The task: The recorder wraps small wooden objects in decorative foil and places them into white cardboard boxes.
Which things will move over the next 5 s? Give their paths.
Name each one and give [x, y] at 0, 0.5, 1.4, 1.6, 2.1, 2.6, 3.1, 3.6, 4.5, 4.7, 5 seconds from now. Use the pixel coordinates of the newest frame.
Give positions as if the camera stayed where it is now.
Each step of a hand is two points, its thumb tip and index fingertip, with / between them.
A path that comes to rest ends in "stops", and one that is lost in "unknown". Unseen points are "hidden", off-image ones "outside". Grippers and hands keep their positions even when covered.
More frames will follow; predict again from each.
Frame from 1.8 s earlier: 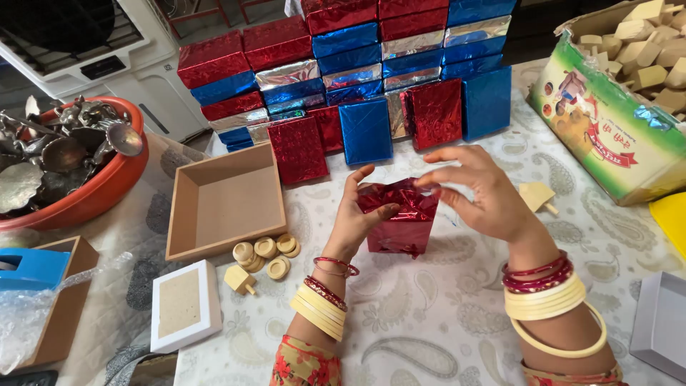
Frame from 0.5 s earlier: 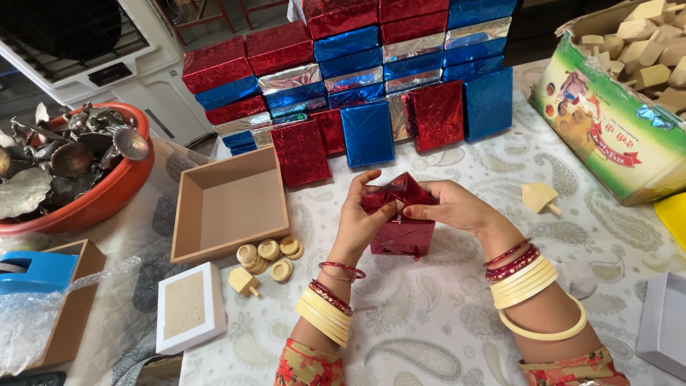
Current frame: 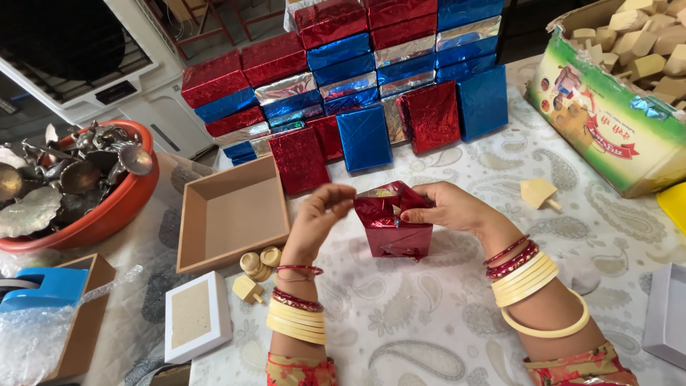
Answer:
left hand: [349, 204]/[352, 193] [369, 213]/[373, 202] [364, 192]/[361, 185] [350, 191]/[346, 183] [365, 220]/[371, 196] [377, 215]/[375, 197] [390, 215]/[386, 201] [384, 209]/[385, 198] [372, 217]/[380, 200] [373, 216]/[379, 204] [374, 217]/[379, 206]
right hand: [403, 218]/[392, 208] [406, 214]/[395, 197] [403, 220]/[390, 199] [401, 221]/[389, 203] [404, 221]/[393, 205] [401, 219]/[391, 200] [400, 211]/[389, 199] [405, 228]/[391, 198] [413, 211]/[402, 198] [413, 209]/[409, 204] [414, 212]/[410, 206]

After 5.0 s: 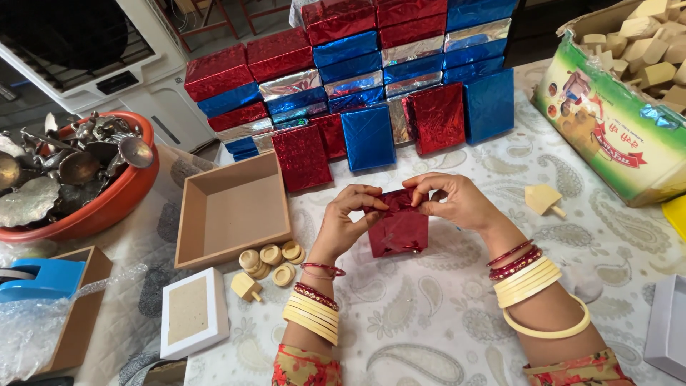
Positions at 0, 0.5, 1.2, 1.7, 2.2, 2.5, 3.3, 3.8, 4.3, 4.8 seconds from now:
red foil-wrapped box: [398, 223] [398, 222] [394, 220] [396, 221] [394, 221] [396, 221] [382, 230] [382, 227] [382, 225] [392, 228]
left hand: [378, 215]/[383, 205] [386, 214]/[383, 206] [389, 211]/[376, 188] [395, 223]/[382, 191] [390, 217]/[380, 194] [393, 215]/[381, 193] [377, 227]/[366, 205] [375, 225]/[367, 205] [376, 223]/[366, 203] [389, 222]/[374, 201]
right hand: [418, 211]/[414, 205] [424, 210]/[415, 211] [416, 195]/[408, 174] [407, 213]/[401, 186] [420, 225]/[424, 146] [580, 227]/[647, 146] outside outside outside [664, 262]/outside

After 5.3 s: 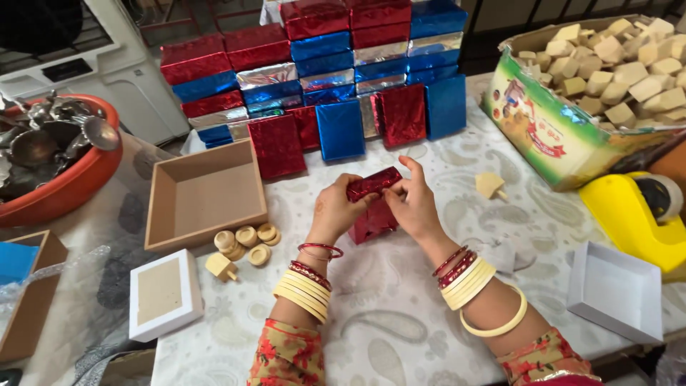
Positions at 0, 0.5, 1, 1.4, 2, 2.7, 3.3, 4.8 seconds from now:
red foil-wrapped box: [374, 204] [374, 202] [385, 181] [374, 198] [367, 200] [353, 186] [342, 160] [349, 140]
left hand: [375, 196]/[358, 180] [374, 194]/[357, 179] [345, 173]/[336, 153] [306, 182]/[317, 168] [332, 193]/[320, 183] [309, 193]/[298, 160] [325, 184]/[307, 168] [353, 194]/[355, 191]
right hand: [385, 190]/[399, 158] [391, 191]/[410, 168] [399, 194]/[408, 173] [405, 186]/[407, 169] [397, 182]/[392, 171] [381, 188]/[381, 170] [368, 166]/[371, 151] [481, 296]/[479, 276]

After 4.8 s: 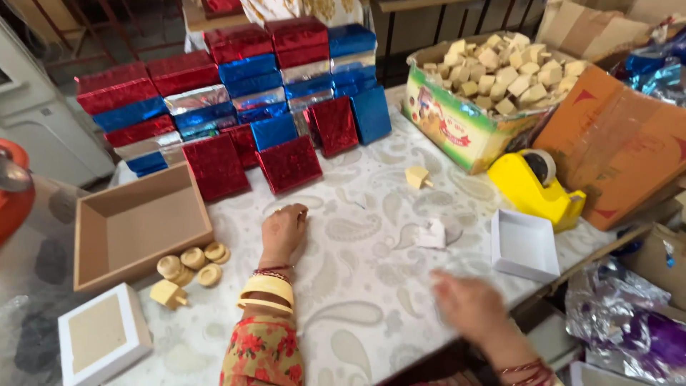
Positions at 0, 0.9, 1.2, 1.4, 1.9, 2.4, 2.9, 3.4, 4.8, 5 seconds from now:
open white cardboard box: [524, 246] [524, 246] [358, 231] [356, 233] [352, 235] [344, 223] [334, 217] [349, 225] [346, 216] [344, 214]
small white wiping cloth: [435, 234] [428, 232] [426, 232] [386, 199] [335, 230] [328, 206] hidden hidden hidden hidden
left hand: [303, 215]/[304, 212] [312, 219]/[301, 220] [334, 226]/[325, 220] [340, 228]/[323, 213] [325, 230]/[324, 224] [310, 217]/[338, 212] [328, 223]/[324, 192] [340, 218]/[344, 200] [349, 223]/[331, 192] [342, 220]/[330, 191]
right hand: [436, 292]/[431, 274] [402, 242]/[394, 215] [431, 235]/[425, 226] [385, 212]/[386, 190] [357, 245]/[350, 248] [349, 237]/[341, 240] [353, 243]/[338, 237] [353, 219]/[346, 209] [352, 229]/[337, 214] [350, 242]/[335, 230]

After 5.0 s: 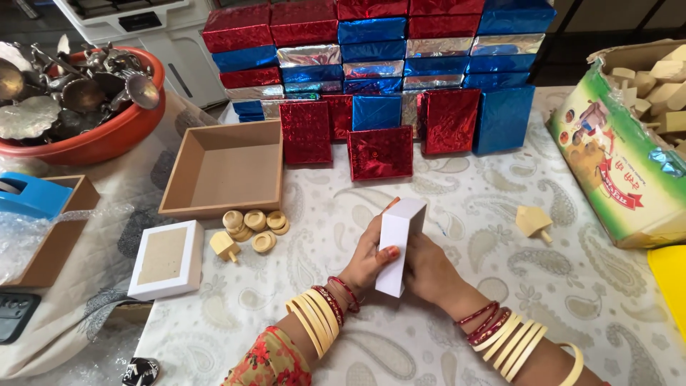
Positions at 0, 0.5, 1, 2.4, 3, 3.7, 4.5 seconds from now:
open white cardboard box: [400, 244] [392, 230] [364, 216] [405, 238] [416, 234] [393, 232] [439, 233]
small white wiping cloth: hidden [412, 297] [433, 224] [413, 221] [368, 232] [410, 223] [397, 233]
left hand: [395, 249]/[399, 203] [376, 223]/[384, 208] [406, 262]/[393, 223] [364, 221]/[383, 217] [363, 226]/[383, 223] [351, 219]/[371, 215] [412, 262]/[410, 244]
right hand: [401, 267]/[389, 247] [412, 283]/[409, 277] [427, 226]/[426, 216] [418, 219]/[411, 212] [385, 256]/[367, 250] [421, 221]/[410, 213] [391, 272]/[375, 268]

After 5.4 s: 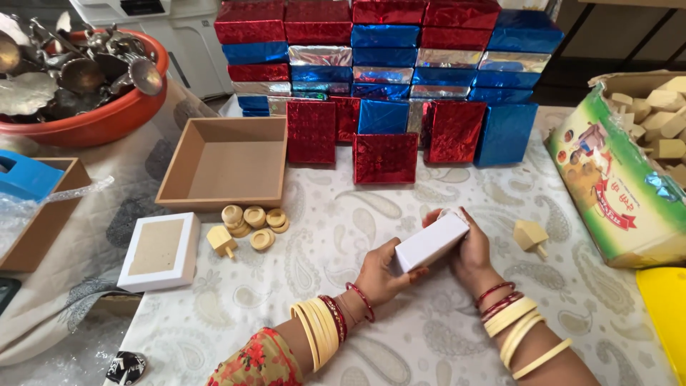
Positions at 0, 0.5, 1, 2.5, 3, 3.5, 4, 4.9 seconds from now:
open white cardboard box: [432, 241] [428, 237] [425, 245] [419, 232] [421, 239] [408, 228] [401, 224] [394, 250]
small white wiping cloth: [451, 213] [400, 274] [454, 223] [460, 233] [410, 261] [445, 219] [444, 221] hidden
left hand: [422, 273]/[406, 259] [414, 282]/[402, 254] [416, 279]/[414, 255] [412, 251]/[395, 240] [418, 272]/[410, 252] [410, 252]/[396, 243] [402, 238]/[366, 215] [372, 235]/[408, 242]
right hand: [465, 208]/[440, 211] [408, 267]/[409, 254] [464, 213]/[445, 208] [458, 211]/[440, 206] [418, 251]/[430, 254] [451, 215]/[432, 209] [444, 217]/[433, 216] [400, 277]/[392, 273]

